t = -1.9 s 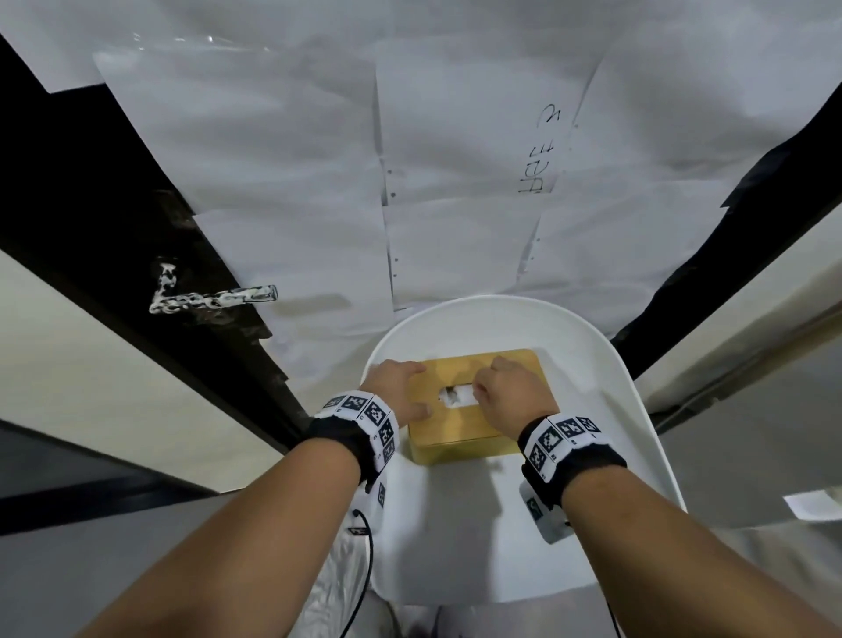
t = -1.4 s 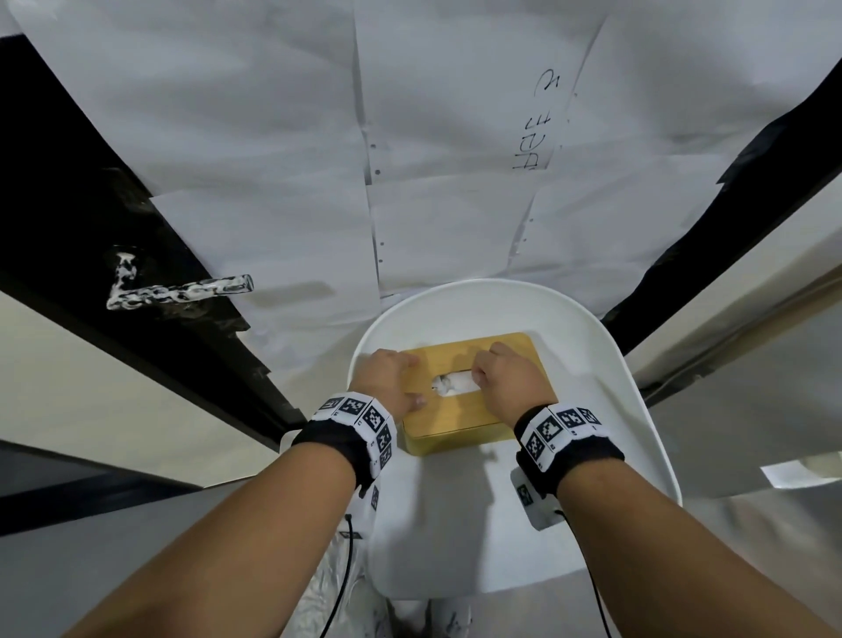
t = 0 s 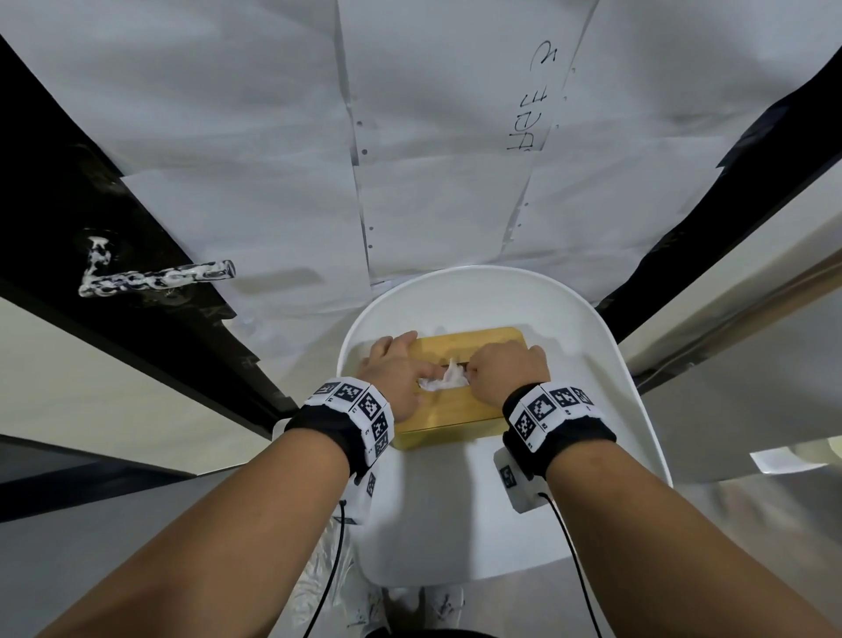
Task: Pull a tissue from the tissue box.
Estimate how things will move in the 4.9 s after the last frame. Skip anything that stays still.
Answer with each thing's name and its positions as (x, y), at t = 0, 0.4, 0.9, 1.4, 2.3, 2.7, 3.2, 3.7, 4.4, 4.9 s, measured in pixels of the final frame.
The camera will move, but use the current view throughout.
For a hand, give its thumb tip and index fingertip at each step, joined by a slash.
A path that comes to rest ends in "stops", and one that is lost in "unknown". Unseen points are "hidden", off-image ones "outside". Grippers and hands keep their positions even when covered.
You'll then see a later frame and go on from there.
white tissue: (450, 378) (452, 377) (448, 380) (452, 379) (457, 373) (453, 378) (461, 367) (466, 356) (477, 348) (477, 368)
left hand: (419, 397)/(444, 373) (414, 396)/(438, 386) (439, 384)/(437, 386) (439, 386)/(437, 382) (455, 386)/(429, 392) (452, 386)/(431, 394) (452, 385)/(433, 396) (454, 381)/(434, 392) (462, 378)/(447, 384) (453, 377)/(448, 367)
right hand: (477, 368)/(476, 379) (484, 365)/(480, 368) (463, 367)/(456, 373) (467, 363)/(459, 364) (485, 355)/(471, 352) (469, 361)/(460, 363) (473, 350)/(468, 345) (486, 323)/(479, 323) (502, 311)/(496, 306) (507, 347)/(474, 348)

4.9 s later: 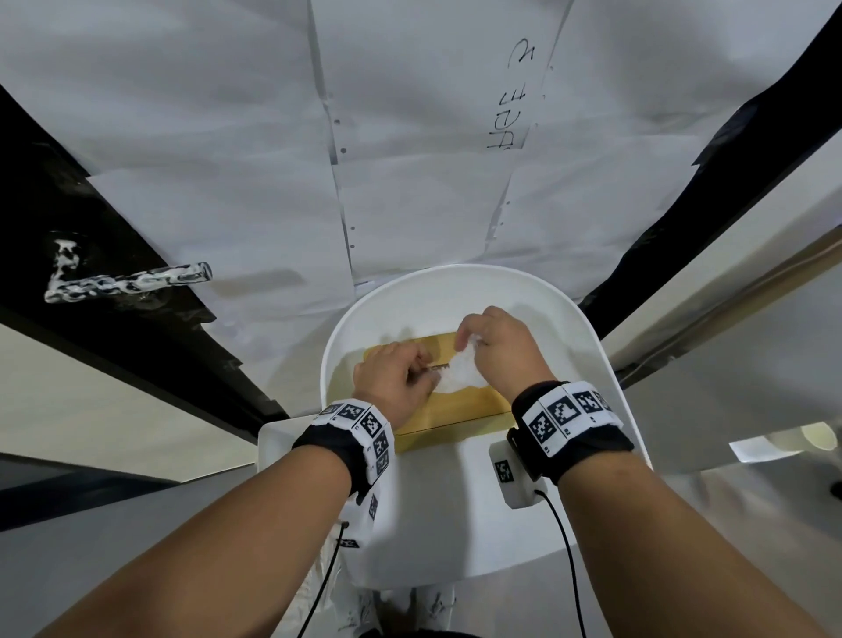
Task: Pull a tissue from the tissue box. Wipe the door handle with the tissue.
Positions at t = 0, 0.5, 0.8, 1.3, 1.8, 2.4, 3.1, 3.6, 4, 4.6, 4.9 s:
white tissue: (462, 367) (456, 358) (440, 352) (412, 355) (404, 365) (251, 399) (125, 403) (141, 397) (111, 366) (114, 342) (130, 240)
left hand: (438, 377)/(433, 366) (431, 379)/(435, 372) (418, 358)/(419, 327) (392, 343)/(395, 343) (373, 358)/(377, 358) (228, 373)/(245, 378) (86, 364)/(106, 370) (102, 353)/(121, 356) (62, 331)/(67, 355) (50, 327)/(63, 321) outside
right hand: (491, 346)/(458, 348) (479, 329)/(455, 327) (452, 323)/(434, 300) (433, 341)/(430, 331) (431, 346)/(430, 345) (284, 368)/(277, 345) (210, 347)/(210, 325) (161, 365)/(172, 378) (142, 334)/(140, 353) (157, 313)/(145, 321) (148, 224)/(155, 213)

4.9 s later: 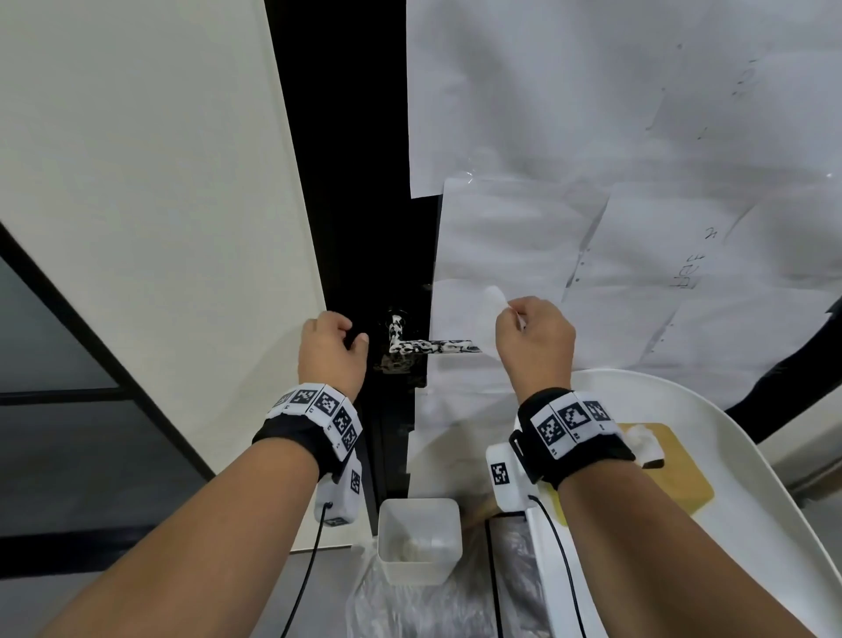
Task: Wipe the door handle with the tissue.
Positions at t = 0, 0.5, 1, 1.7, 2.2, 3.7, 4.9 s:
white tissue: (491, 320) (446, 345) (463, 353) (462, 349) (474, 349) (453, 351) (453, 348)
left hand: (361, 333)/(347, 323) (351, 317)/(327, 314) (348, 318)/(322, 313) (347, 319)/(322, 314) (348, 320)/(322, 313) (350, 321)/(323, 315) (349, 309)/(324, 303)
right hand: (514, 312)/(506, 306) (462, 352)/(460, 345) (483, 351)/(473, 352) (488, 358)/(472, 353) (500, 355)/(487, 359) (480, 360)/(462, 351) (481, 358)/(461, 353)

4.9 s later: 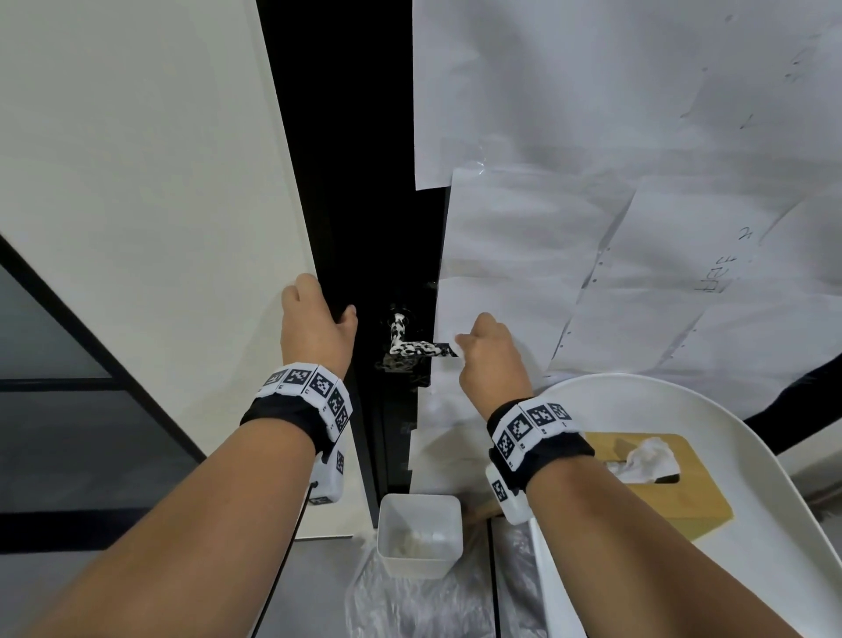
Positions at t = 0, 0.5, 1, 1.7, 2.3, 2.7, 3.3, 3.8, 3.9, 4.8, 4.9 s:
white tissue: (458, 350) (438, 348) (435, 354) (485, 352) (478, 341) (454, 340) (432, 353) (445, 345) (435, 348) (411, 344) (411, 344)
left hand: (348, 306)/(322, 300) (348, 305)/(324, 300) (350, 307)/(323, 299) (348, 307)/(323, 300) (353, 315)/(311, 276) (350, 322)/(300, 258) (353, 322)/(301, 257) stops
right hand: (487, 363)/(467, 356) (473, 369)/(451, 358) (468, 371)/(442, 357) (491, 359)/(485, 364) (482, 348)/(477, 337) (475, 371)/(460, 365) (461, 364)/(441, 348) (468, 359)/(452, 354) (463, 363)/(446, 358) (437, 364)/(411, 348) (443, 364)/(414, 347)

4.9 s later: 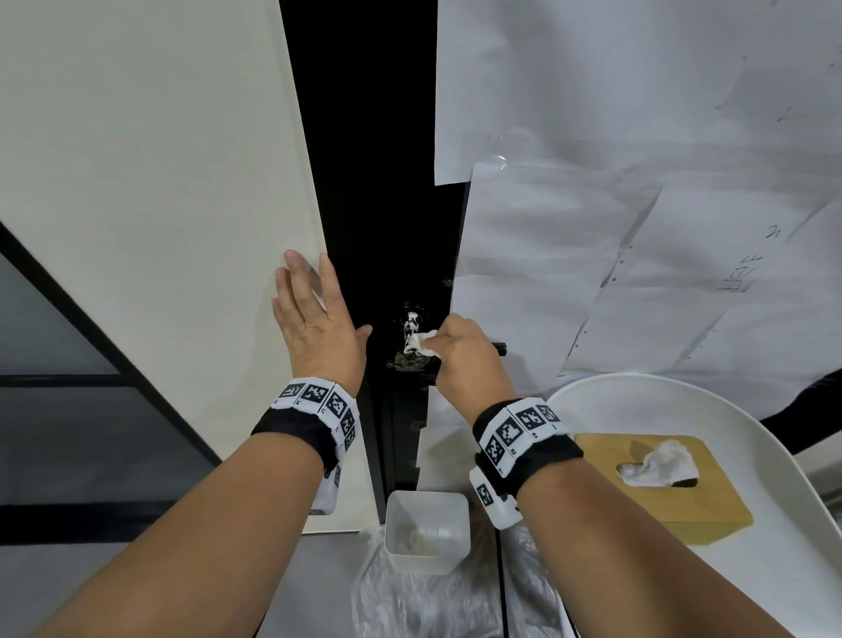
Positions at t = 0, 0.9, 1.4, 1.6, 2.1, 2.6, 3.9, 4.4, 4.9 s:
white tissue: (425, 343) (464, 367) (435, 372) (460, 347) (462, 349) (447, 356) (449, 351) stops
right hand: (458, 365)/(427, 346) (466, 376)/(461, 368) (453, 383)/(438, 364) (480, 353)/(462, 322) (486, 366)/(471, 367) (469, 352)/(451, 349) (468, 360)/(453, 340) (472, 359)/(453, 335) (476, 362)/(458, 344)

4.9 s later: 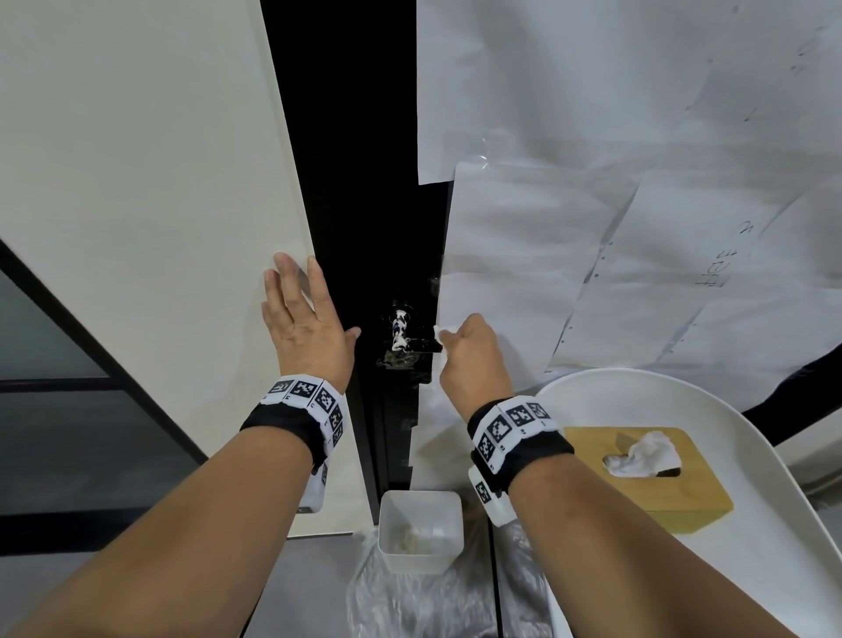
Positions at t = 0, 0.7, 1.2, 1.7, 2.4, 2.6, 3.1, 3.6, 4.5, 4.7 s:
white tissue: (441, 342) (417, 353) (419, 341) (401, 336) (403, 349) (404, 355) (403, 357) (422, 357) (412, 362) (408, 372)
left hand: (355, 331)/(306, 261) (356, 332)/(308, 261) (384, 326)/(381, 317) (390, 317)/(385, 323) (395, 326)/(391, 327) (390, 329)/(392, 333) (377, 324)/(379, 325) (432, 379)/(416, 343) (399, 340)/(402, 346) (400, 339)/(401, 345)
right hand: (463, 357)/(446, 340) (435, 367)/(415, 344) (433, 335)/(425, 324) (420, 351)/(418, 322) (417, 336)/(419, 342) (426, 336)/(426, 341) (432, 336)/(425, 335) (438, 326)/(432, 325) (426, 351)/(415, 339) (408, 346)/(408, 348)

